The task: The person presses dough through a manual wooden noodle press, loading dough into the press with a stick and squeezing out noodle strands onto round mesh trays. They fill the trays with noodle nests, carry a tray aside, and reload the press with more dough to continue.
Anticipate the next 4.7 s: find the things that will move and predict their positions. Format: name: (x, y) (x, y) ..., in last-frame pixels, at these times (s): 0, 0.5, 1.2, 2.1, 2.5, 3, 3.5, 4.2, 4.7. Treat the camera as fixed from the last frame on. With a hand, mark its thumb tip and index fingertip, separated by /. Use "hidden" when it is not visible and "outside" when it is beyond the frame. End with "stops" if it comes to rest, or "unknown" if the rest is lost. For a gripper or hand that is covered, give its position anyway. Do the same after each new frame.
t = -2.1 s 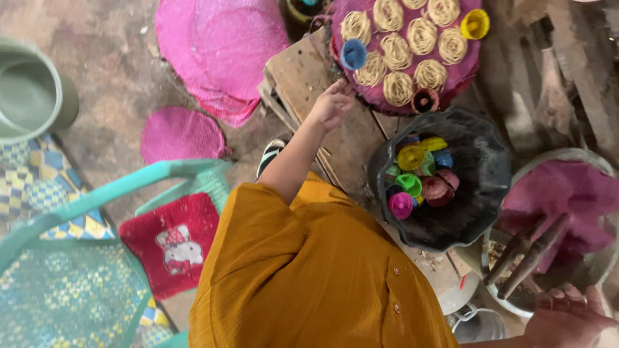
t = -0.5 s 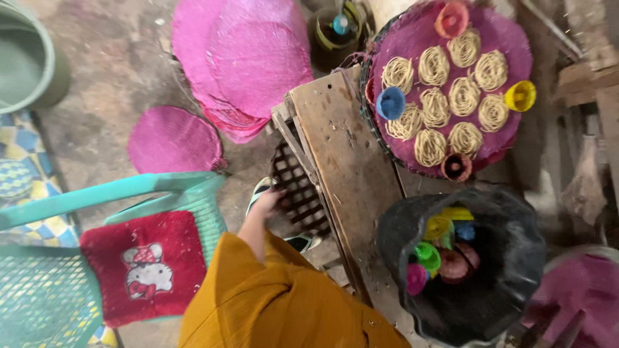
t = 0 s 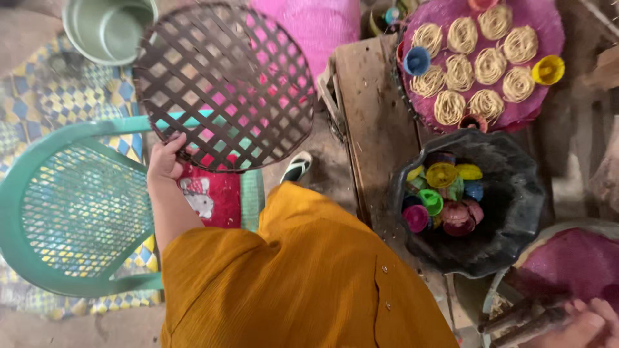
round dark woven lattice tray: (225, 87) (467, 151) (468, 199) (517, 264) (512, 257) (506, 249) (476, 206) stops
round pink mesh cloth: (314, 29) (314, 29) (314, 29) (314, 29) (311, 34) outside (511, 62) (409, 198) (434, 190)
left hand: (185, 130)/(184, 127) (349, 125)/(347, 125) (383, 186)/(379, 139) (303, 72)/(301, 77) (307, 75)/(304, 80) (290, 16)/(279, 19) (517, 4)/outside (350, 184)/(353, 152) (338, 166)/(356, 133)
right hand: (586, 307)/(592, 302) (519, 283)/(545, 263) (493, 291)/(512, 289) (455, 250)/(499, 258) (449, 246)/(492, 258) (458, 246)/(501, 254) (504, 230)/(521, 200) (452, 234)/(491, 219) (484, 229)/(495, 231)

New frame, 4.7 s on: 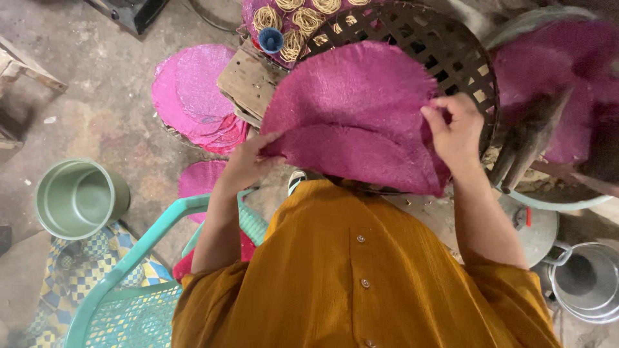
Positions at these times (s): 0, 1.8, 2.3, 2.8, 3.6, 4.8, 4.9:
round pink mesh cloth: (356, 116) (389, 99) stops
dark wooden noodle press half with metal barrel: (517, 143) (568, 142) (424, 155) (406, 153) (401, 168) (444, 153) (445, 146)
wooden noodle press half with white plunger: (538, 138) (607, 135) (460, 149) (434, 152) (427, 172) (467, 157) (468, 147)
left hand: (282, 160)/(272, 126) (335, 113)/(345, 91) outside/(425, 30) (362, 20)/(393, 36) (331, 20)/(375, 32) (401, 140)/(404, 118) (415, 142)/(430, 105)
right hand: (426, 110)/(435, 105) (542, 193)/(565, 161) (488, 215)/(443, 204) (462, 196)/(447, 211) (456, 223)/(453, 231) (478, 209)/(466, 206) (477, 199)/(464, 195)

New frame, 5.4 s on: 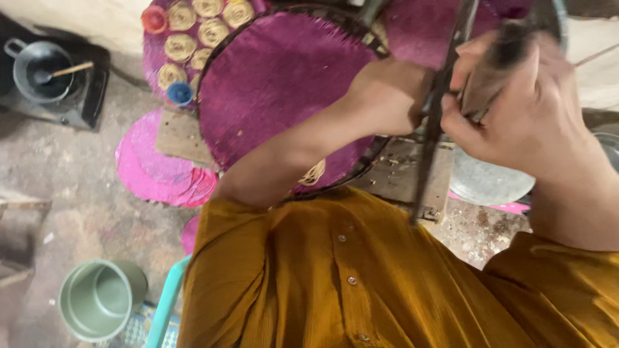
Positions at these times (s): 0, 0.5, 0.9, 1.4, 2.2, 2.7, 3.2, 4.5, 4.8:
dark wooden noodle press half with metal barrel: (440, 97) (380, 83) (344, 38) (356, 105) (313, 85) (350, 89) (353, 81) (449, 84) (427, 77)
wooden noodle press half with white plunger: (498, 63) (595, 98) (480, 75) (408, 135) (393, 129) (411, 133) (411, 127) (423, 144) (436, 151)
long brown wooden stick: (512, 97) (531, 94) (545, 92) (494, 109) (487, 122) (516, 124) (489, 118) outside outside
left hand: (425, 108)/(424, 95) (397, 108)/(408, 80) (390, 58)/(402, 34) (358, 86)/(378, 90) (350, 113)/(352, 77) (364, 94)/(374, 75) (369, 88)/(376, 69) (450, 100)/(439, 93) (432, 89)/(433, 67)
right hand: (456, 87)/(488, 45) outside (464, 96)/(480, 73) (472, 114)/(478, 117) (446, 124)/(449, 123) (489, 129)/(490, 136) (469, 122)/(477, 126) (541, 80)/(540, 56) (594, 44)/(588, 28)

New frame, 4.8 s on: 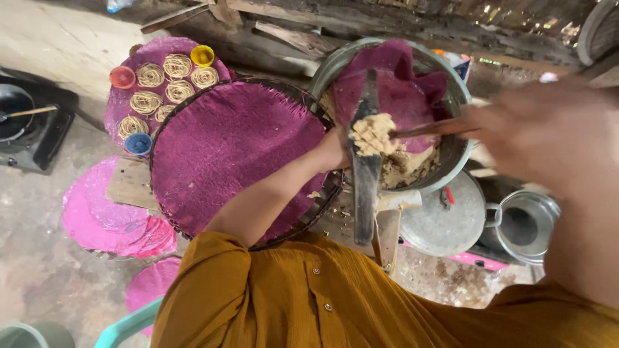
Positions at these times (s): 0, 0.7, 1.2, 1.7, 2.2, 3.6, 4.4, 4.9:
dark wooden noodle press half with metal barrel: (368, 140) (381, 139) (374, 132) (363, 125) (380, 138) (334, 113) (63, 165) (173, 142)
wooden noodle press half with white plunger: (379, 205) (374, 191) (367, 186) (364, 181) (362, 195) (355, 191) (238, 161) (284, 218)
long brown wooden stick: (498, 118) (504, 104) (484, 115) (486, 107) (474, 128) (464, 178) (429, 183) (398, 195)
left hand: (372, 151)/(372, 133) (379, 147)/(373, 139) (375, 143)/(367, 133) (364, 138)/(360, 128) (373, 151)/(368, 143) (347, 133)/(346, 112) (127, 144)/(132, 121) (231, 169)/(201, 128)
right hand: (475, 127)/(468, 116) (432, 125)/(438, 125) (471, 122)/(489, 104) (479, 114)/(493, 102) (424, 135)/(429, 134) (441, 169)/(451, 161) (371, 164)/(375, 163) (290, 213)/(290, 179)

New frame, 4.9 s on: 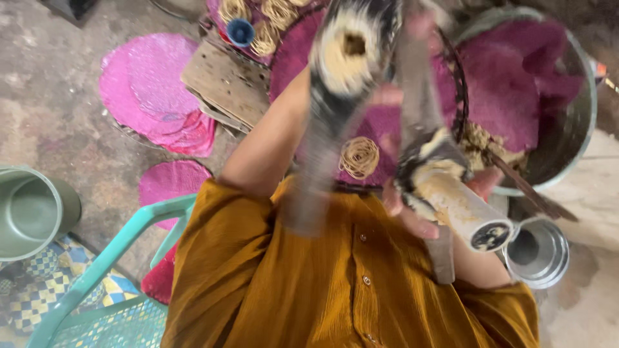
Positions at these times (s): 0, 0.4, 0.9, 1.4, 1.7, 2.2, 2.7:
dark wooden noodle press half with metal barrel: (350, 50) (339, 91) (353, 103) (358, 144) (348, 111) (344, 110) (333, 120)
wooden noodle press half with white plunger: (430, 174) (445, 118) (392, 98) (438, 121) (397, 98) (387, 103) (373, 120)
left hand: (392, 104)/(397, 47) (350, 114)/(363, 77) (360, 121)/(367, 94) (315, 84)/outside outside outside outside
right hand: (440, 171)/(434, 136) (389, 158)/(483, 83) (369, 164)/(418, 83) (474, 187)/(393, 170) (433, 151)/(392, 131) (435, 175)/(413, 167) (427, 189)/(410, 174)

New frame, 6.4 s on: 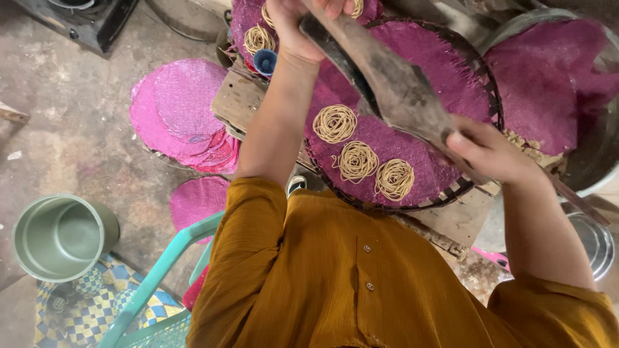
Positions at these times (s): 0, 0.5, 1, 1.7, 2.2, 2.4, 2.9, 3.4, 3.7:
dark wooden noodle press half with metal barrel: (377, 97) (402, 114) (407, 102) (404, 112) (449, 100) (476, 91) (552, 183) (521, 119) (547, 91)
wooden noodle press half with white plunger: (406, 97) (426, 113) (428, 99) (418, 116) (473, 96) (502, 93) (547, 240) outside (618, 173)
left hand: outside outside outside outside (410, 66)/(439, 43) (469, 81)/(471, 57) (493, 172)/(505, 168) (517, 157)/(544, 132) (580, 128)/(605, 100)
right hand: (449, 141)/(435, 135) (463, 143)/(459, 158) (466, 144)/(468, 131) (444, 158)/(449, 150) (481, 154)/(462, 152) (515, 129)/(502, 147) (616, 184)/(618, 180) outside (526, 164)/(543, 162)

